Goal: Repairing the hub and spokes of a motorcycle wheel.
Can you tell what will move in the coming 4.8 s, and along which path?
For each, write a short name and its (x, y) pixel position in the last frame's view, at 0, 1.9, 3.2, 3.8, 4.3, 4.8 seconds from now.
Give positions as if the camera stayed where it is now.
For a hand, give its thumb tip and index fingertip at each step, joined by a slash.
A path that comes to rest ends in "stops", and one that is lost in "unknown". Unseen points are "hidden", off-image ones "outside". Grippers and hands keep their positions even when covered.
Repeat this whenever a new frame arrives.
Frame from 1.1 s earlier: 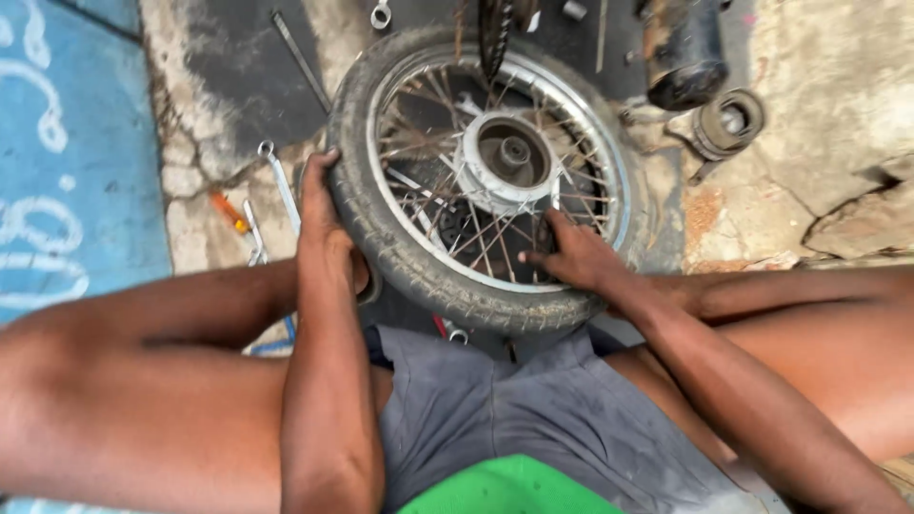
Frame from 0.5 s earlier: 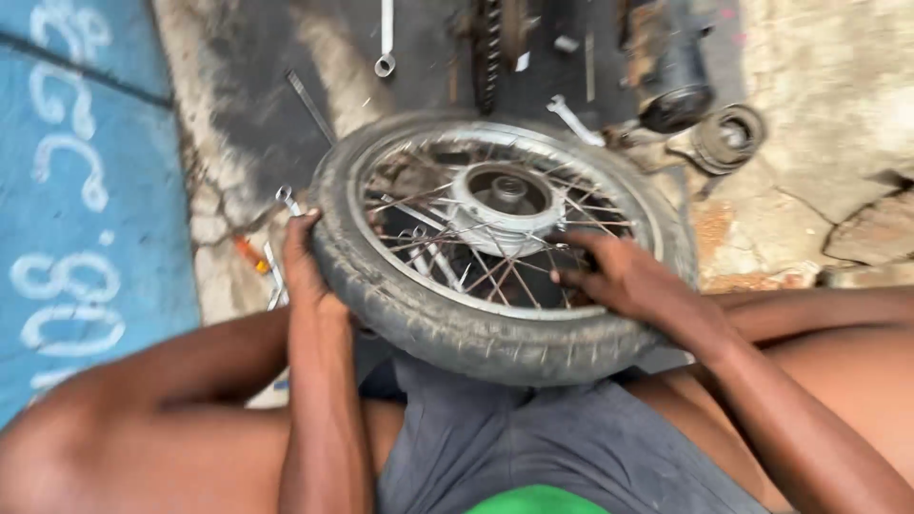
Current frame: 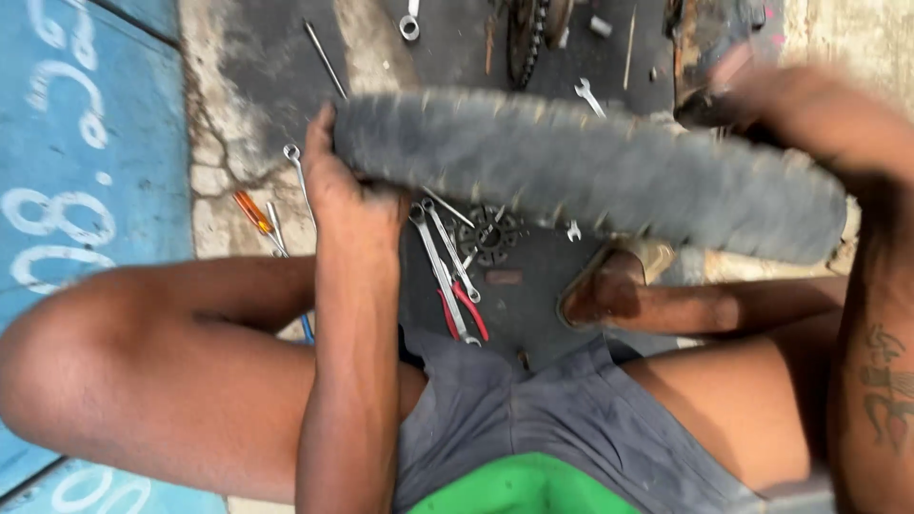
spoked motorcycle wheel with tyre: (586, 174) outside (671, 177) (630, 72) (572, 86) (634, 132)
left hand: (327, 114)/(351, 103) (379, 71)/(359, 65) (266, 194)/(303, 190) (365, 86)/(366, 62) (361, 157)/(360, 167) unknown
right hand: (747, 116)/(735, 115) (719, 202)/(727, 172) outside outside/(849, 148) (874, 76)/(881, 62) unknown

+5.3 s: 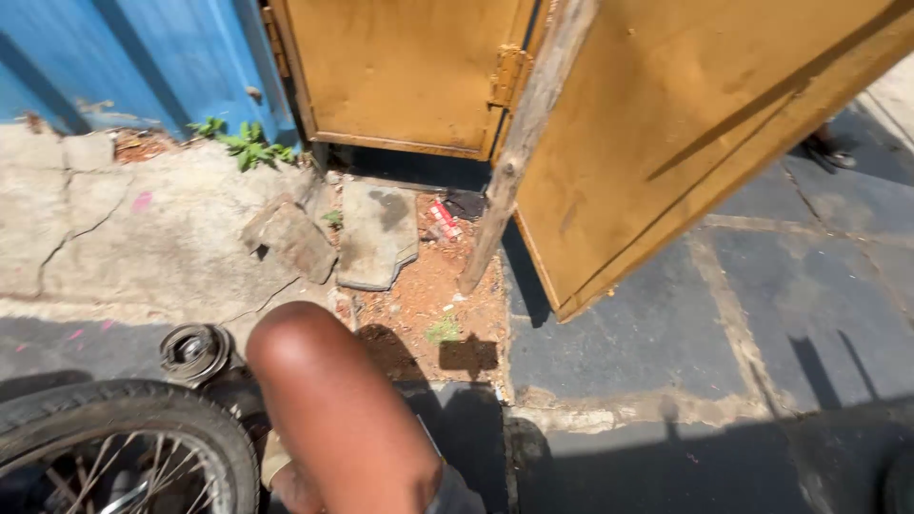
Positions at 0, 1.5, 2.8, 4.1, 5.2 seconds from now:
left hand: (321, 494)/(301, 483) outside outside/(189, 513) (143, 509)/(146, 495) (250, 492)/(239, 484)
right hand: outside outside/(302, 487) (212, 506)/(213, 494) (204, 453)/(193, 435) (200, 444)/(185, 437)

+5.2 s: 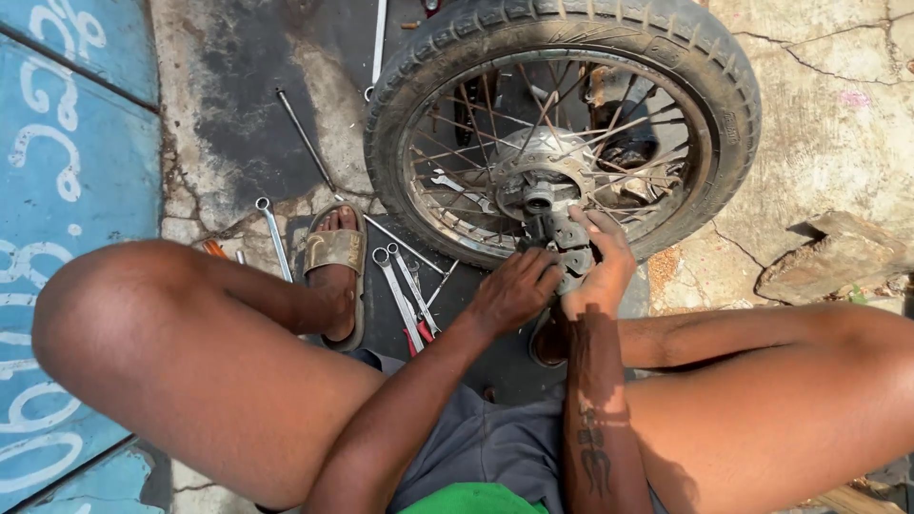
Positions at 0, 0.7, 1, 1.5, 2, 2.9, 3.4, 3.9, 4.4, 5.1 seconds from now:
black round rubber hub damper: (558, 243) (533, 230) (533, 223) (534, 213) (536, 210) (544, 207) (546, 207) (538, 205) (544, 202) (546, 206)
left hand: (546, 282)/(552, 271) (547, 270)/(554, 260) (541, 266)/(549, 245) (549, 250)/(509, 222) (543, 243)/(503, 220) (544, 240)/(505, 218) (533, 224)/(508, 204) (523, 218)/(489, 200) stops
right hand: (595, 230)/(592, 211) (582, 215)/(567, 213) (549, 242)/(551, 217) (555, 221)/(556, 193) (548, 223)/(564, 194) (560, 231)/(573, 215) (562, 225)/(585, 206) (555, 220)/(578, 216) (561, 224)/(585, 213) (566, 220)/(586, 221)

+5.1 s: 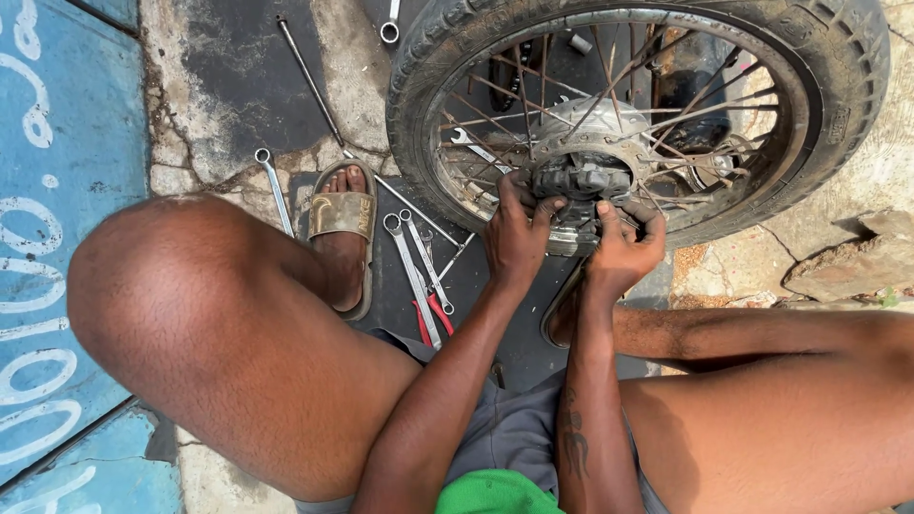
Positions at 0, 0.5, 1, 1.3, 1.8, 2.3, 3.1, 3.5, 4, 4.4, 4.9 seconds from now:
left hand: (563, 199)/(523, 177) (562, 195)/(505, 174) (568, 206)/(504, 166) (569, 205)/(504, 167) (574, 208)/(513, 149) (571, 204)/(506, 158) (572, 190)/(505, 157) (572, 199)/(504, 167) (578, 199)/(532, 168) (577, 198)/(542, 150) (573, 195)/(570, 167)
right hand: (602, 203)/(623, 206) (594, 197)/(625, 201) (578, 201)/(607, 197) (576, 202)/(606, 200) (584, 197)/(604, 190) (579, 198)/(607, 198) (610, 188)/(608, 195) (610, 196)/(606, 200) (600, 194)/(633, 179) (588, 206)/(606, 202) (657, 219)/(653, 202)

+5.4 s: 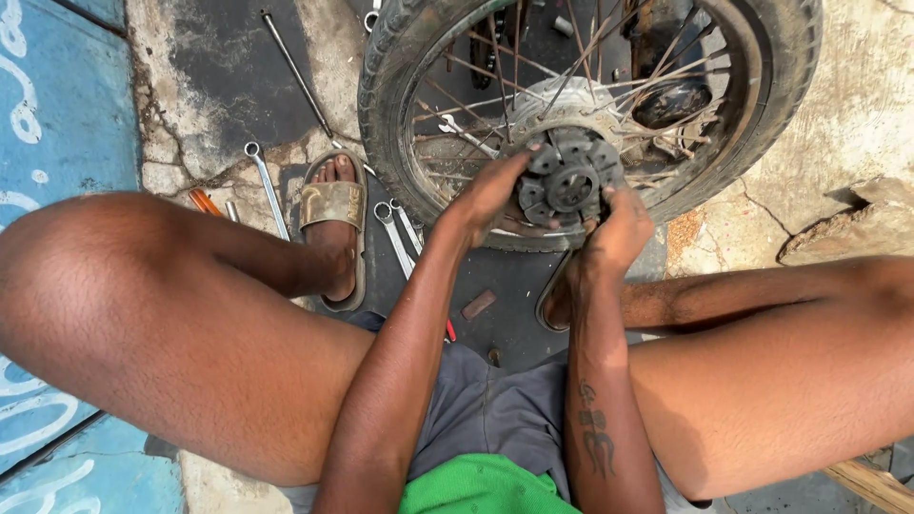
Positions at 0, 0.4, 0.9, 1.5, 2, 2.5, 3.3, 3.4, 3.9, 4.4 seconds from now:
black round rubber hub damper: (568, 178) (568, 176) (566, 160) (572, 162) (568, 163) (562, 156) (561, 165) (568, 159) stops
left hand: (527, 145)/(544, 161) (557, 205)/(532, 165) (549, 178)/(496, 150) (555, 174)/(498, 140) (547, 151)/(495, 133) (535, 164)/(510, 145) (549, 169)/(496, 122) (551, 169)/(499, 116) (551, 186)/(507, 118) (550, 180)/(506, 112)
right hand: (605, 193)/(599, 188) (600, 186)/(597, 179) (580, 169)/(615, 159) (599, 164)/(624, 169) (602, 159)/(620, 167) (578, 153)/(601, 153) (594, 167)/(605, 180) (596, 167)/(603, 177) (591, 176)/(605, 175) (590, 183)/(611, 177)

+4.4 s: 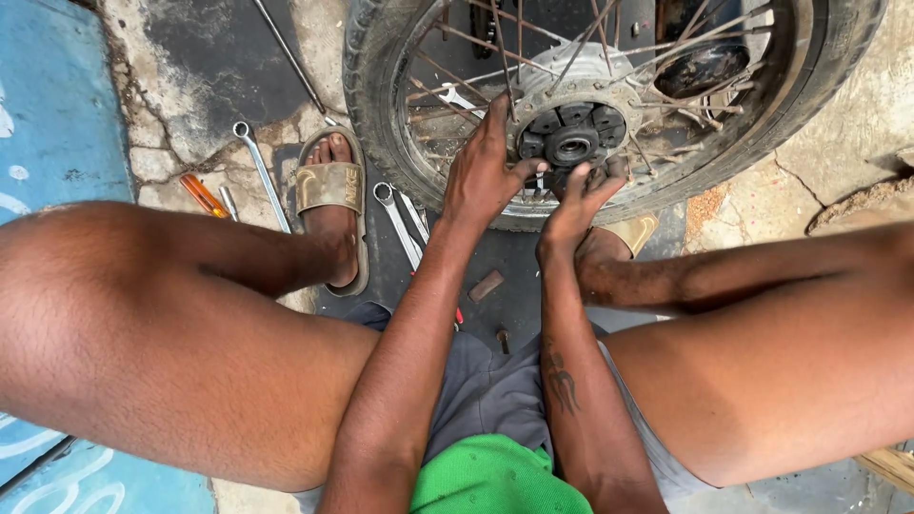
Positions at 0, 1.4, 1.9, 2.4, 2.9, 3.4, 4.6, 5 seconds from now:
black round rubber hub damper: (571, 140) (571, 142) (565, 143) (561, 149) (560, 146) (574, 150) (554, 146) (561, 145)
left hand: (546, 165)/(496, 91) (566, 134)/(493, 78) (568, 137)/(487, 84) (550, 136)/(494, 89) (544, 126)/(483, 90) (548, 134)/(492, 104) (548, 133)/(484, 98) (535, 168)/(495, 94)
right hand: (590, 167)/(612, 157) (608, 137)/(604, 149) (601, 131)/(602, 159) (601, 129)/(603, 144) (595, 126)/(603, 140) (567, 122)/(614, 140) (600, 142)/(608, 147) (587, 157)/(606, 145)

